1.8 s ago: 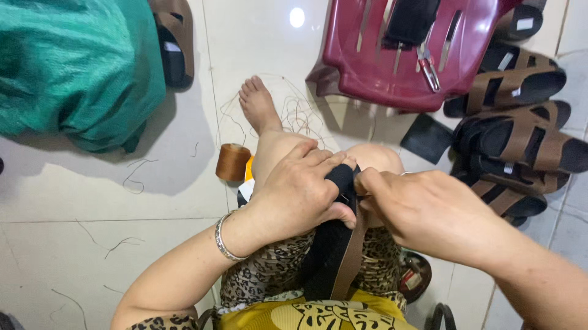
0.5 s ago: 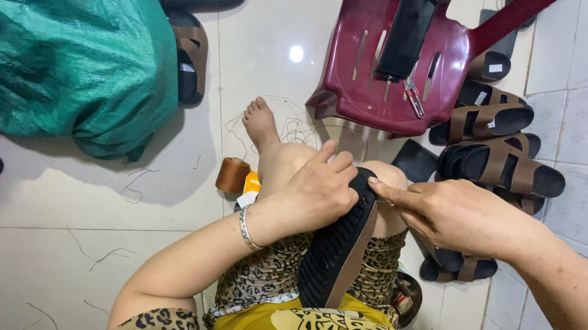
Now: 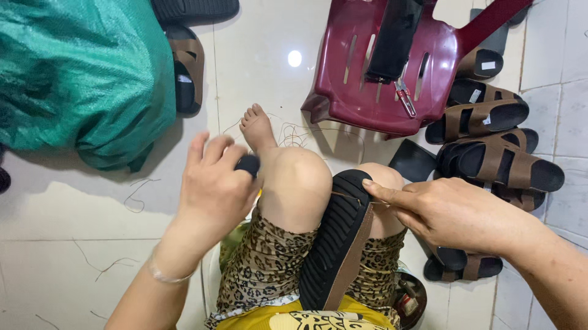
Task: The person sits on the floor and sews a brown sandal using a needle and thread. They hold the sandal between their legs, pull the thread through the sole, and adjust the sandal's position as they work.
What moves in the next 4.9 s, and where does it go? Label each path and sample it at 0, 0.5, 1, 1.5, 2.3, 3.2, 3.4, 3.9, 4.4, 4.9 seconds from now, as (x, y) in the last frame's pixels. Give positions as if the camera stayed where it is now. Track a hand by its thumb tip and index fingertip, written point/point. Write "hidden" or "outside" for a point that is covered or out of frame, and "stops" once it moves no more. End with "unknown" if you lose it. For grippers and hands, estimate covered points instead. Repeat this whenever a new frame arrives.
brown sandal with black sole: (336, 240) (330, 239) (326, 247) (346, 255) (347, 234) (339, 242) (336, 241) stops
metal-capped sewing awl: hidden hidden hidden (384, 216) (419, 217) (407, 206) (418, 207) (444, 209) (467, 211) (439, 201)
brown sewing thread: (335, 193) (265, 166) (261, 167) (362, 217) (347, 205) (351, 204) (344, 206) (326, 198) (330, 199) (370, 204)
left hand: (260, 173)/(247, 177) (352, 235)/(344, 188) (352, 235)/(342, 182) (351, 248)/(356, 248) (365, 226)/(348, 238) (344, 223)/(339, 196) (326, 213)/(320, 190) (268, 187)/(270, 172) (256, 187)/(262, 173) (356, 266)/(365, 245)
right hand: (400, 212)/(366, 189) (392, 205)/(357, 187) (365, 210)/(376, 198) (388, 227)/(381, 198) (409, 217)/(404, 224) (411, 208)/(402, 215) (413, 235)/(424, 253) (382, 211)/(378, 200) (451, 192)/(456, 181) (376, 203)/(372, 199)

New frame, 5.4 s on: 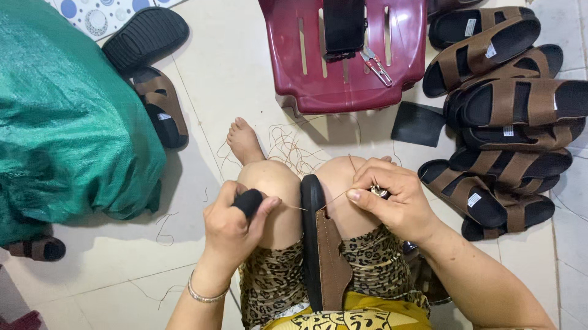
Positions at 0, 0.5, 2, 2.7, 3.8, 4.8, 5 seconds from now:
metal-capped sewing awl: (377, 192) (409, 194) hidden outside (376, 207) (339, 213) (346, 214)
brown sewing thread: (317, 210) (331, 209) (330, 208) (313, 212) (308, 223) (309, 225) (322, 224)
left hand: (275, 201)/(262, 204) (229, 226)/(239, 221) (332, 247)/(301, 201) (247, 229)/(249, 225) (324, 246)/(315, 183) (294, 232)/(303, 233) (317, 234)/(320, 211)
right hand: (349, 194)/(352, 200) (387, 201)/(384, 207) (366, 232)/(346, 214) outside (382, 224)/(342, 214) (341, 222)/(346, 205) (348, 227)/(344, 203)

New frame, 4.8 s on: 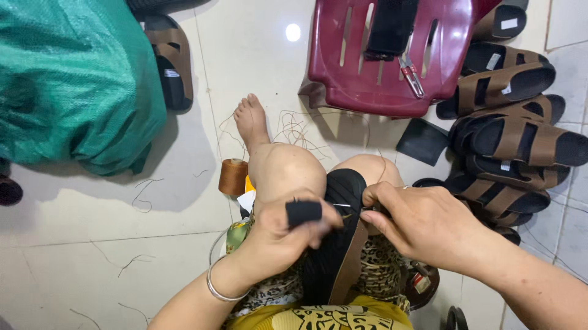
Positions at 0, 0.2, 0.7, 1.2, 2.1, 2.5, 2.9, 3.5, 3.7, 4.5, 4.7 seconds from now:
brown sandal with black sole: (337, 238) (344, 240) (351, 239) (350, 242) (343, 247) (333, 237) stops
metal-capped sewing awl: (366, 209) (375, 212) (434, 213) (449, 196) (369, 223) (523, 186) (401, 216) (519, 177) (568, 161) (415, 234) (404, 219)
brown sewing thread: (345, 215) (351, 218) (349, 205) (382, 206) (350, 212) (343, 214) (342, 213) (343, 215) (347, 224) (365, 183) (357, 186)
left hand: (327, 220)/(338, 222) (344, 226)/(350, 204) (320, 203)/(322, 191) (333, 222)/(333, 203) (328, 229)/(338, 210) (318, 232)/(279, 251) (320, 234)/(277, 250) (321, 235)/(279, 253) (330, 256)/(331, 267) (343, 89)/(355, 86) (319, 67)/(332, 81)
right hand: (366, 219)/(375, 203) (375, 224)/(375, 200) (406, 220)/(400, 228) (421, 195)/(416, 196) (387, 205)/(377, 204) (498, 157)/(497, 160) (400, 213)/(377, 198) (459, 162)/(457, 164) (556, 136)/(559, 121) (387, 224)/(379, 231) (383, 206)/(372, 223)

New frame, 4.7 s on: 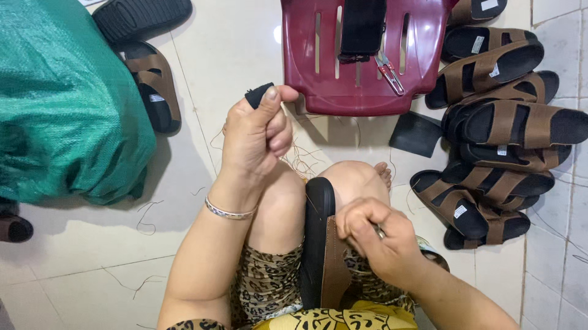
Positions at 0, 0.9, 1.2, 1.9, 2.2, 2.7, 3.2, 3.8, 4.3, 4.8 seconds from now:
metal-capped sewing awl: (378, 231) (377, 229) (378, 228) (370, 226) (380, 231) (342, 219) (354, 222) (369, 223) (366, 219) (429, 212)
brown sewing thread: (317, 209) (348, 214) (348, 214) (348, 214) (348, 214) (348, 214) (317, 243) (317, 232) (311, 230) (312, 227)
left hand: (275, 87)/(293, 96) (328, 256)/(322, 185) (332, 252)/(321, 187) (330, 255)/(323, 183) (332, 250)/(321, 181) (335, 248)/(324, 179) (315, 295)/(328, 266) (284, 231)/(285, 206) (264, 232)/(258, 213) (241, 211)/(240, 202)
right hand: (354, 220)/(347, 237) (367, 244)/(342, 222) (380, 244)/(342, 222) (378, 240)/(345, 225) (391, 251)/(349, 221) (344, 229)/(350, 220) (350, 232)/(350, 214) (393, 241)/(361, 217) (398, 237)/(361, 216) (432, 222)/(411, 202)

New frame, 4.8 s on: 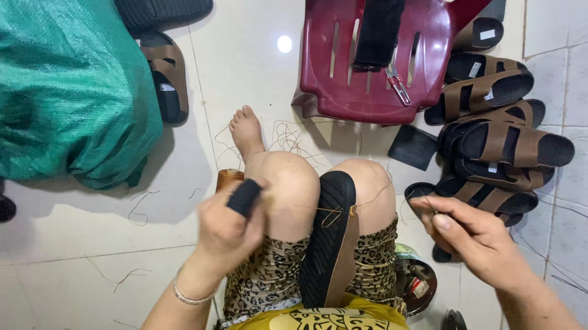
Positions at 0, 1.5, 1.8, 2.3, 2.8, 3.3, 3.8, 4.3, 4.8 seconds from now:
metal-capped sewing awl: (435, 212) (396, 210) (414, 207) (424, 319) (447, 244) (486, 167) (383, 218) (387, 224) (349, 210)
brown sewing thread: (331, 214) (334, 186) (355, 206) (368, 244) (362, 211) (355, 198) (326, 202) (359, 183) (359, 183)
left hand: (261, 195)/(262, 185) (291, 74)/(299, 87) (260, 101)/(268, 109) (238, 143)/(259, 150) (260, 73)/(272, 92) (203, 116)/(202, 126) (313, 208)/(301, 162) (342, 242)/(340, 173) (340, 241)/(335, 176)
right hand: (438, 220)/(418, 202) (376, 194)/(379, 212) (386, 195)/(383, 207) (385, 321)/(397, 325) (426, 244)/(421, 250) (458, 167)/(463, 153) (380, 236)/(356, 215) (393, 243)/(357, 211) (348, 218)/(351, 202)

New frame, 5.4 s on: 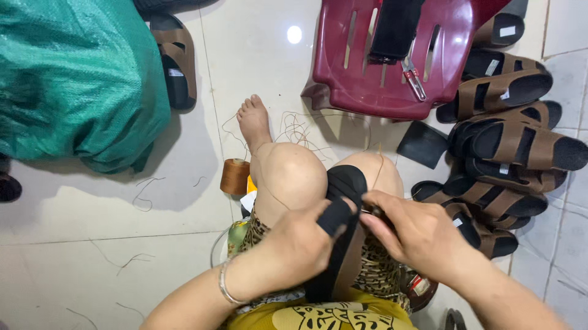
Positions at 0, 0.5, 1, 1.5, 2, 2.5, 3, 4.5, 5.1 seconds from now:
brown sandal with black sole: (338, 237) (340, 238) (341, 242) (336, 234) (336, 234) (336, 234) (336, 234) (335, 229) (334, 262)
metal-capped sewing awl: (370, 210) (429, 249) (440, 250) (453, 252) (466, 253) (515, 270) (424, 248) hidden hidden
brown sewing thread: (280, 200) (347, 205) (349, 213) (347, 230) (422, 224) (401, 199) (369, 205) (316, 276) (316, 276)
red and silver thread snips: (413, 81) (413, 81) (413, 81) (413, 81) (413, 81) (413, 81) (413, 81) (406, 238) (396, 244)
left hand: (342, 227)/(355, 204) (304, 198)/(298, 172) (331, 227)/(338, 206) (335, 251)/(297, 259) (339, 126)/(338, 99) (297, 70)/(313, 76) (298, 65)/(306, 78) (331, 271)/(319, 239) (376, 236)/(361, 206)
right hand: (365, 221)/(368, 199) (405, 260)/(409, 276) (376, 252)/(376, 250) (385, 214)/(386, 217) (443, 265)/(428, 271) (491, 274)/(493, 293) (398, 241)/(403, 252) (402, 256)/(409, 228) (414, 256)/(393, 229)

